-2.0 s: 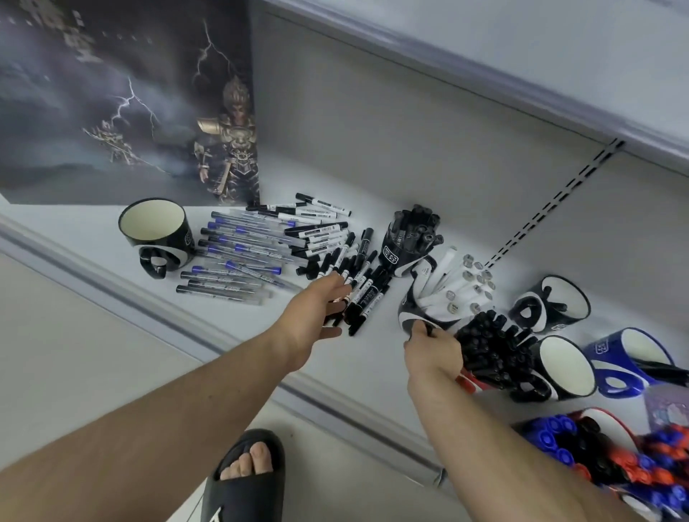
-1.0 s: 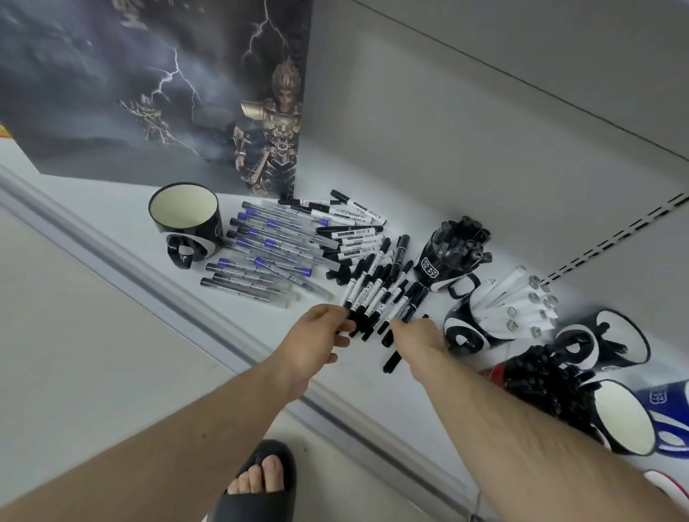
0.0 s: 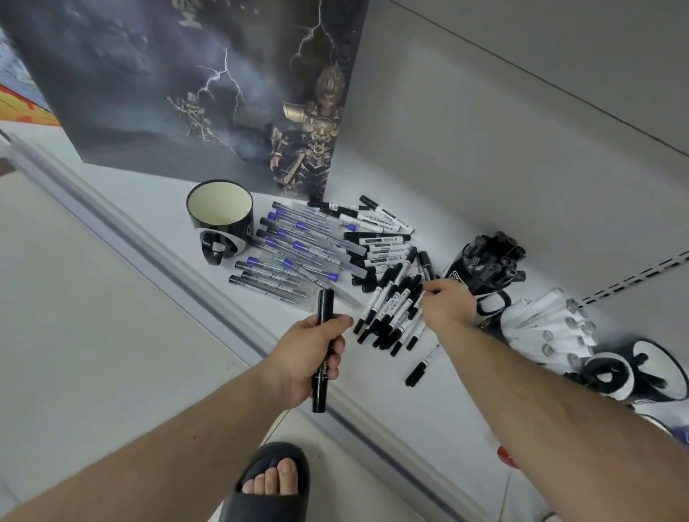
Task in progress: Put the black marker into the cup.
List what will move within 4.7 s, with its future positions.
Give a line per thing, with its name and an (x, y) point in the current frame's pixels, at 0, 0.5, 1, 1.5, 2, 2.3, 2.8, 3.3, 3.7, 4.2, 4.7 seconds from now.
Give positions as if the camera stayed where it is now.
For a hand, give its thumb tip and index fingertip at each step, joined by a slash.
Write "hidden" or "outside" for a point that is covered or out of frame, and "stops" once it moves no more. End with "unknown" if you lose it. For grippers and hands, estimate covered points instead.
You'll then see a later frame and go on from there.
thick black marker: (322, 350) (339, 355) (365, 372) (483, 409) outside outside outside (655, 470) outside (686, 490) (686, 490)
thick black marker: (426, 271) (357, 344) (385, 366) (481, 393) outside outside outside (657, 464) outside stops
left hand: (348, 322)/(351, 327) (363, 333)/(370, 315) (400, 368)/(413, 340) (475, 421)/(482, 380) (605, 515)/(608, 489) outside/(650, 500) (647, 479)/(668, 472) (606, 464)/(635, 466) (588, 455)/(613, 451) (442, 375)/(454, 366) (362, 343)/(372, 333)
right hand: (432, 292)/(424, 282) (379, 381)/(373, 377) (449, 351)/(441, 329) (476, 371)/(476, 384) outside outside outside (659, 478)/(669, 457) outside (465, 381)/(466, 369) (383, 284)/(454, 313)

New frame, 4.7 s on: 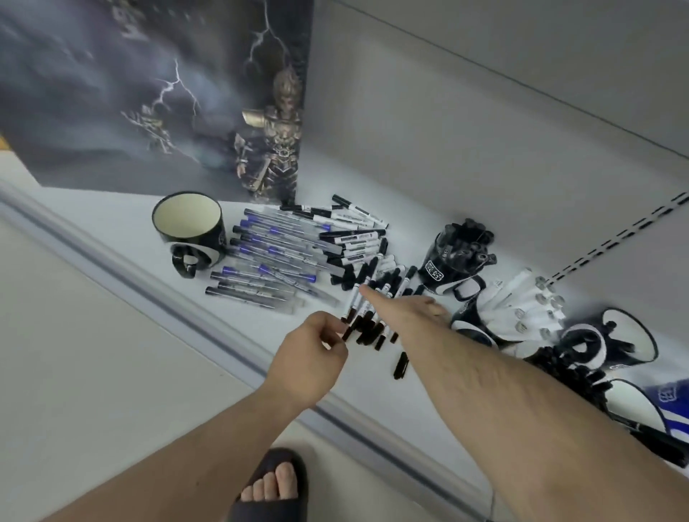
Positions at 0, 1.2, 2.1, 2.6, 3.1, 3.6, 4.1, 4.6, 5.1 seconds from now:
bunch of thin black-and-white markers: (379, 305) (435, 370) (399, 319) (380, 306) (379, 313) (380, 326) (365, 325) (372, 344) (462, 383)
thin black-and-white marker: hidden hidden hidden hidden (482, 380) (449, 387) (482, 345) (423, 378) (573, 411)
thin black-and-white marker: hidden hidden hidden (456, 398) (456, 398) (456, 398) (456, 398) (437, 376) (635, 436)
left hand: (338, 340)/(347, 329) (419, 341)/(411, 353) (417, 317)/(414, 305) (400, 307)/(384, 301) (394, 315)/(382, 300) (404, 327)/(391, 312) (382, 321)/(376, 307) (392, 342)/(386, 328) (482, 397)/(474, 364)
right hand: (357, 280)/(429, 302) (406, 372)/(421, 350) (400, 371)/(409, 359) (422, 357)/(424, 343) (518, 336)/(512, 331) (448, 371)/(458, 345) (485, 343)/(458, 349) (442, 410)/(446, 388) (598, 465)/(574, 444)

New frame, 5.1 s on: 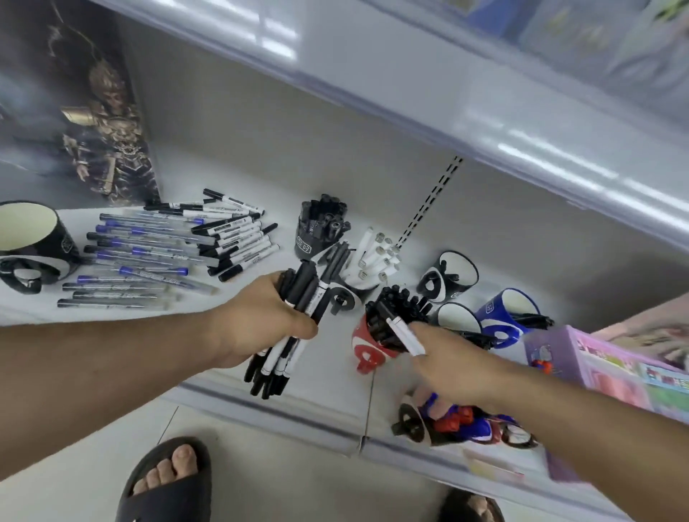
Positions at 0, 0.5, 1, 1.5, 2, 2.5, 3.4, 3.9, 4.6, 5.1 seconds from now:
bunch of thin black-and-white markers: (295, 323) (322, 326) (304, 338) (295, 340) (302, 342) (312, 340) (332, 361) (324, 358) (320, 356) (327, 356)
thin black-and-white marker: (396, 328) (425, 319) (389, 301) hidden hidden hidden hidden hidden hidden hidden
thin black-and-white marker: (404, 327) (434, 318) (390, 298) hidden hidden hidden hidden hidden hidden hidden
few thin black-and-white markers: hidden hidden hidden hidden hidden hidden (381, 339) (474, 292) (426, 310) (409, 313)
left hand: (318, 332)/(304, 306) (338, 332)/(350, 318) (327, 341)/(326, 325) (318, 344)/(315, 325) (324, 346)/(320, 326) (333, 341)/(335, 329) (362, 363)/(377, 350) (346, 357)/(365, 325) (338, 353)/(360, 322) (344, 354)/(368, 322)
right hand: (412, 362)/(399, 353) (456, 322)/(460, 331) (405, 306)/(396, 296) (370, 273)/(386, 254) (374, 282)/(394, 261) (364, 281)/(360, 279) (365, 284)/(355, 297) (484, 269)/(483, 263) (415, 304)/(427, 292) (404, 315)/(418, 294)

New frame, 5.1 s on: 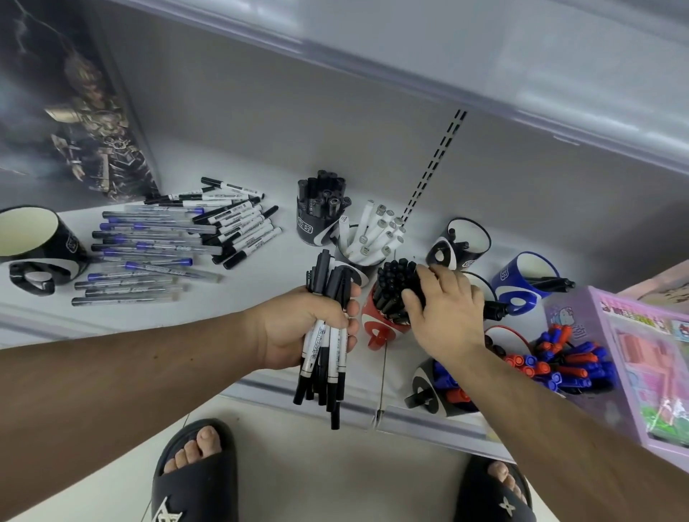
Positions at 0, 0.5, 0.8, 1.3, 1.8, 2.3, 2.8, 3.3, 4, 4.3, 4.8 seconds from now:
bunch of thin black-and-white markers: (325, 336) (328, 338) (329, 328) (336, 287) (329, 295) (331, 323) (331, 332) (324, 306) (355, 306) (380, 303) (361, 293)
white marker with black cap: hidden hidden hidden (335, 289) (335, 250) (362, 286) (425, 265) (414, 280) (448, 296) (479, 308) (509, 240)
left hand: (342, 332)/(366, 299) (347, 333)/(369, 299) (346, 325)/(369, 292) (364, 280)/(384, 270) (359, 307)/(367, 300) (361, 345)/(357, 328) (349, 354)/(348, 344) (358, 310)/(361, 310) (390, 314)/(399, 307) (414, 309)/(425, 307) (396, 296)/(396, 297)
right hand: (408, 288)/(423, 265) (374, 315)/(409, 270) (399, 259)/(390, 268) (347, 283)/(321, 313) (383, 273)/(379, 298) (366, 285)/(365, 271) (471, 239)/(459, 244) (459, 260)/(445, 242) (386, 324)/(393, 282) (436, 305)/(438, 291) (517, 246)/(508, 244)

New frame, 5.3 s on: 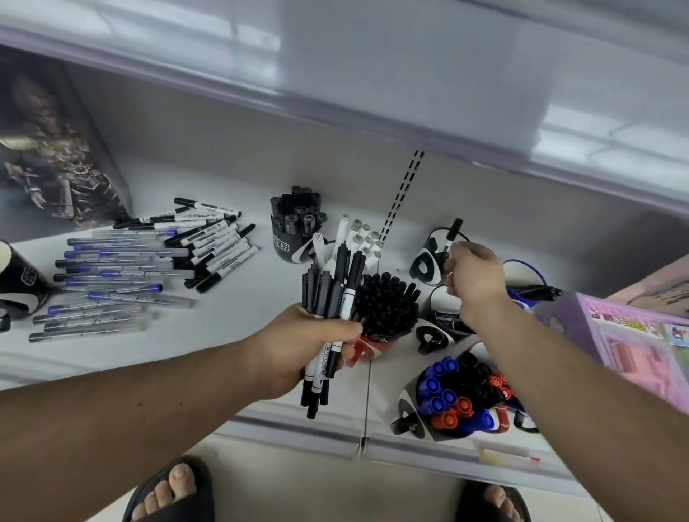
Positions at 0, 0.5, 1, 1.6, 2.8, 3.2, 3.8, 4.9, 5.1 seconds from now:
bunch of thin black-and-white markers: (328, 328) (327, 366) (304, 367) (293, 342) (293, 351) (292, 355) (297, 356) (297, 358) (303, 362)
small bunch of black-and-white markers: hidden hidden (342, 355) (423, 302) (413, 278) (405, 278) (380, 288) (368, 292) hidden
left hand: (361, 334)/(364, 333) (367, 376)/(370, 368) (353, 370)/(360, 367) (337, 321)/(330, 337) (337, 332)/(316, 348) (337, 336)/(317, 351) (343, 339)/(324, 350) (345, 342)/(328, 354) (352, 345)/(338, 369)
right hand: (455, 250)/(452, 245) (364, 295)/(351, 301) (353, 316)/(359, 312) (449, 269)/(456, 264) (414, 261)/(412, 262) (412, 266)/(412, 234) (377, 283)/(389, 252) (335, 314)/(377, 271) (353, 304)/(379, 270)

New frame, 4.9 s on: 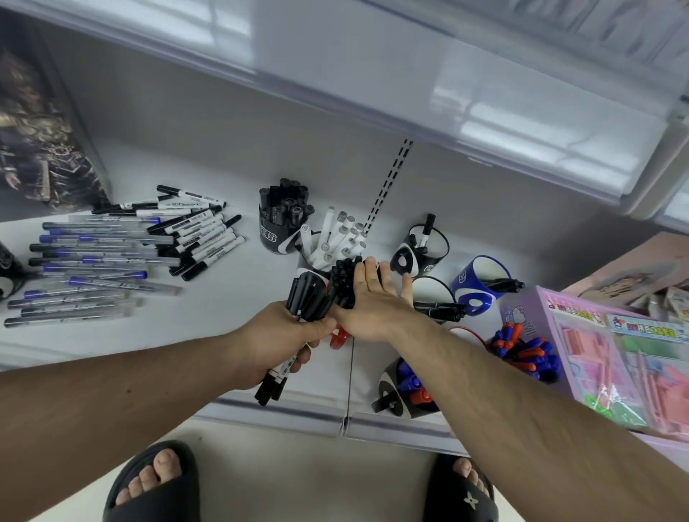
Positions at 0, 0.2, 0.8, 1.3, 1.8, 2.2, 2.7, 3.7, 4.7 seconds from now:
bunch of thin black-and-white markers: (292, 337) (298, 341) (320, 378) (329, 363) (328, 361) (326, 362) (324, 363) (324, 366) (325, 370)
bunch of thick black markers: (448, 359) (448, 359) (448, 359) (444, 364) (464, 349) (492, 320) (509, 301) (464, 301) (449, 305)
left hand: (336, 323)/(321, 333) (343, 326)/(332, 345) (359, 395)/(357, 388) (376, 372)/(357, 359) (374, 372)/(355, 361) (370, 371)/(352, 360) (368, 373)/(355, 361) (364, 376)/(353, 364) (367, 381)/(351, 368)
right hand: (324, 299)/(363, 261) (344, 289)/(367, 259) (347, 337)/(349, 332) (430, 367)/(421, 335) (477, 334)/(463, 311) (541, 310)/(535, 290) (555, 305)/(555, 286) (486, 311)/(481, 292) (455, 375)/(431, 331)

